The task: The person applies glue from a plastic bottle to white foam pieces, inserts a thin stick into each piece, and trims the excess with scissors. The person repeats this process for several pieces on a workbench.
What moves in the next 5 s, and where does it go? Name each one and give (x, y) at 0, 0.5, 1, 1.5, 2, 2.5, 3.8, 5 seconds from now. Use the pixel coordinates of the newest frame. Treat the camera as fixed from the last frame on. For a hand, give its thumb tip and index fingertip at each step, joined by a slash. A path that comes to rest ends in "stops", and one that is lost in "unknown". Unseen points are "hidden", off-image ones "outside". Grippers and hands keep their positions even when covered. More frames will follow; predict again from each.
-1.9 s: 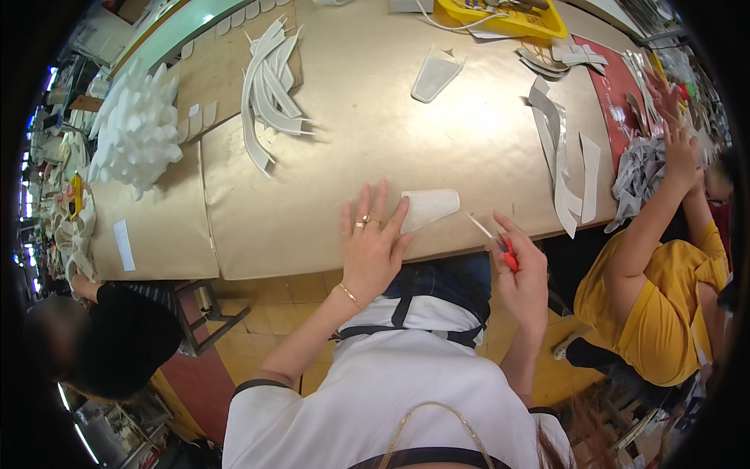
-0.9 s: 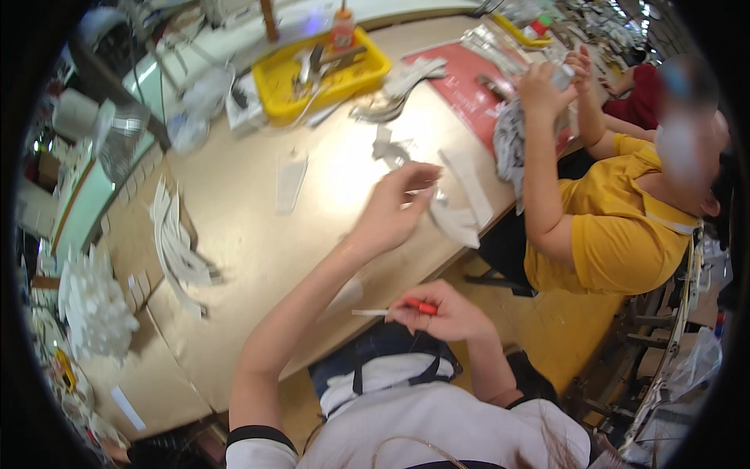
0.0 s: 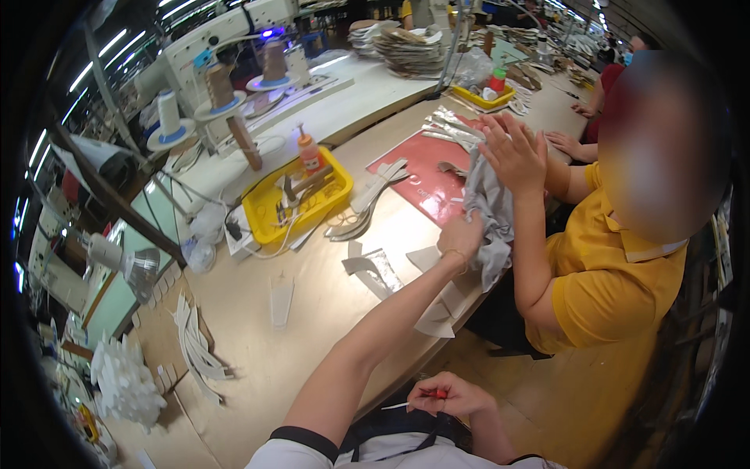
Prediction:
red thread snips: (434, 394) (437, 385) (362, 392) (358, 378) (355, 378) (352, 379) (368, 374) (374, 371)
thin white strip: (395, 406) (400, 390) (327, 401) (325, 385) (327, 384) (324, 383) (336, 381) (345, 380)
left hand: (476, 210)/(466, 221) (371, 302)/(382, 302) (311, 406)/(320, 399) (305, 390)/(300, 390) (309, 391)/(305, 390) (304, 405)/(302, 388) (320, 409)/(314, 388) (349, 397)/(350, 379)
right hand: (414, 405)/(408, 409) (416, 393)/(413, 395) (343, 402)/(349, 401) (351, 383)/(361, 383) (349, 381)/(363, 381) (346, 382)/(355, 378) (364, 379)/(372, 376) (367, 377)/(378, 377)

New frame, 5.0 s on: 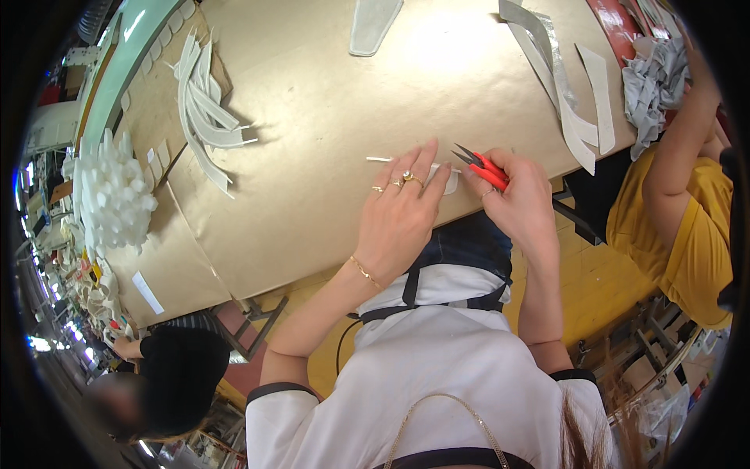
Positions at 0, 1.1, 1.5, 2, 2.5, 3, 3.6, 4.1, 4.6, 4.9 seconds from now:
red thread snips: (484, 169) (463, 211) (457, 214) (458, 216) (499, 208) (446, 89) (411, 80) (417, 196) (410, 200) (410, 199)
white tapered shoe panel: (436, 179) (434, 196) (434, 195) (432, 204) (429, 227) (357, 174) stops
thin white strip: (436, 166) (443, 169) (444, 170) (449, 166) (457, 192) (345, 136) (361, 128) (370, 140) stops
left hand: (434, 195)/(444, 168) (416, 201)/(436, 176) (416, 199)/(436, 173) (417, 186)/(446, 166) (442, 195)/(433, 179) (351, 141)/(335, 138) (354, 168)/(350, 144) stops
right hand: (473, 174)/(484, 178) (465, 208)/(457, 182) (462, 209)/(452, 182) (469, 220)/(454, 183) (481, 202)/(487, 192) (416, 99)/(464, 115) (376, 90)/(410, 103) (426, 191)/(392, 152) (423, 183)/(391, 155) (425, 180)/(391, 156)

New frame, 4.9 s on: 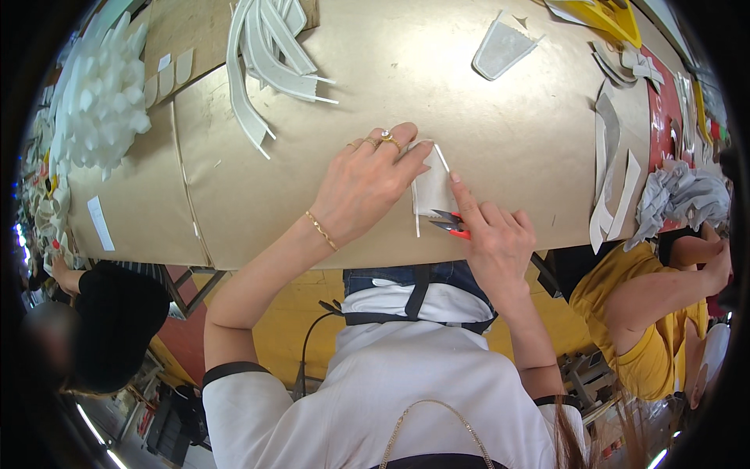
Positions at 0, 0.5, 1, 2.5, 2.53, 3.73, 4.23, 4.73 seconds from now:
red thread snips: (454, 224) (447, 224) (440, 223) (475, 207) (476, 209) (470, 198) (496, 221) (493, 219)
white tapered shoe panel: (432, 186) (431, 186) (428, 184) (439, 227) (439, 227) (439, 222) (444, 224) (438, 221)
thin white strip: (439, 152) (438, 153) (438, 157) (438, 206) (438, 206) (439, 202) (450, 205) (451, 206)
left hand: (418, 172)/(421, 148) (415, 172)/(420, 148) (404, 167)/(428, 142) (443, 263)/(431, 204) (443, 262)/(430, 202) (451, 263)/(427, 197) (454, 263)/(430, 198) (453, 265)/(440, 204)
right hand: (471, 211)/(454, 177) (469, 213)/(451, 177) (468, 216)/(451, 179) (459, 201)/(473, 220) (457, 202)/(472, 219) (457, 202)/(469, 218) (481, 219)/(487, 226) (479, 218)/(487, 226)

